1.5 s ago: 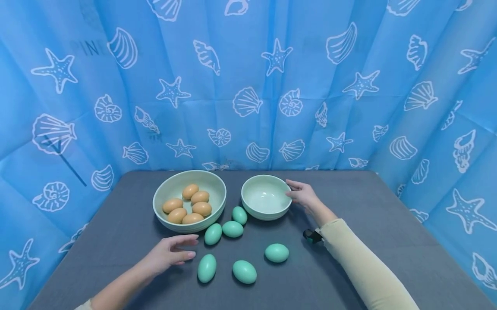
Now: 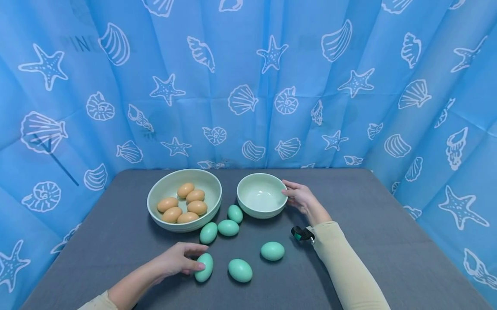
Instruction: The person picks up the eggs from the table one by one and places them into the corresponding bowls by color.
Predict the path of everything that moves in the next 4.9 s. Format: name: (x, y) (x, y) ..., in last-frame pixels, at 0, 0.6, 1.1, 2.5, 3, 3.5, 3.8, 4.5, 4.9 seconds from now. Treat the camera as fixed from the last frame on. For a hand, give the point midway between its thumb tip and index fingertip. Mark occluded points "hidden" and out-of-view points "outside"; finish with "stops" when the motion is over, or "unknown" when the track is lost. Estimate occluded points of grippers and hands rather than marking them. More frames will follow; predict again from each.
green egg: (203, 267) (207, 262) (214, 247) (234, 208) (242, 204) (247, 197) (251, 191) (265, 190) (268, 192)
left hand: (211, 259) (214, 256) (220, 239) (238, 201) (245, 197) (251, 190) (254, 186) (269, 184) (273, 188)

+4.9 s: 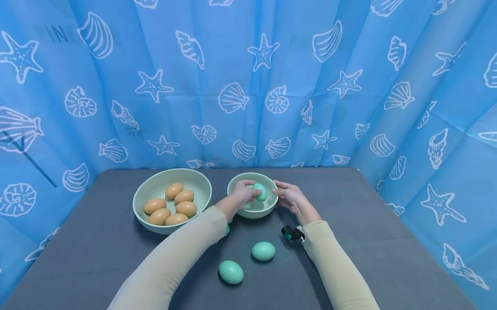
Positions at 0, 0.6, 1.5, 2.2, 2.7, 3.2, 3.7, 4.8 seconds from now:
green egg: (259, 192) (261, 198) (257, 199) (257, 201) stops
left hand: (263, 188) (265, 195) (262, 194) (258, 189) (257, 185) (248, 208) (242, 250) (239, 273)

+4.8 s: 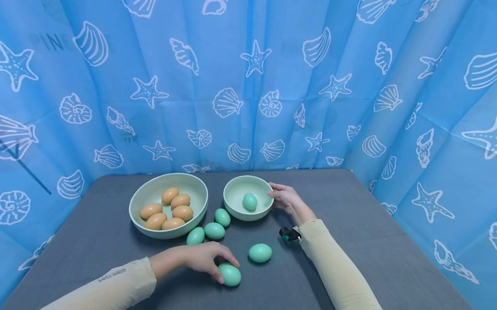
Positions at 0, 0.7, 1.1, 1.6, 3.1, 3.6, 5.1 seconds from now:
green egg: (229, 275) (235, 247) (238, 225) (241, 209) (254, 208) stops
left hand: (236, 274) (243, 246) (245, 224) (248, 208) (259, 209) (260, 208) (254, 211)

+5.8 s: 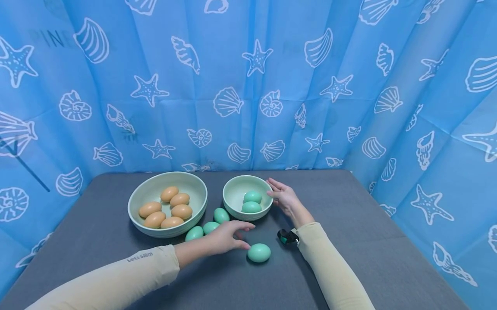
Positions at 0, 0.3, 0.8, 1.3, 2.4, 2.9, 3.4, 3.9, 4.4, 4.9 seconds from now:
green egg: (259, 252) (259, 252) (259, 252) (259, 253) (255, 242) (252, 221) (250, 207) stops
left hand: (258, 237) (259, 244) (265, 250) (267, 254) (263, 242) (259, 220) (256, 206) stops

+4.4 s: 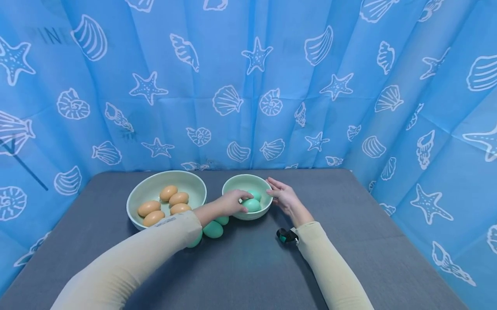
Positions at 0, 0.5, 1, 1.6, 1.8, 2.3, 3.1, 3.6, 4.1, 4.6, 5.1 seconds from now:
left hand: (256, 205) (257, 206) (256, 207) (253, 205) (251, 202) (247, 195) (226, 212) (221, 221) (221, 224) (223, 229) (225, 229)

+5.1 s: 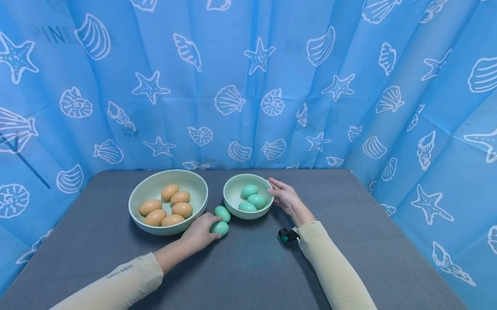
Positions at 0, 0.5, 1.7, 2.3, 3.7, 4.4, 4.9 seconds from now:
green egg: (219, 228) (220, 226) (232, 203) (238, 192) (242, 197) stops
left hand: (226, 228) (226, 225) (239, 202) (244, 191) (248, 194) (244, 189) (234, 196)

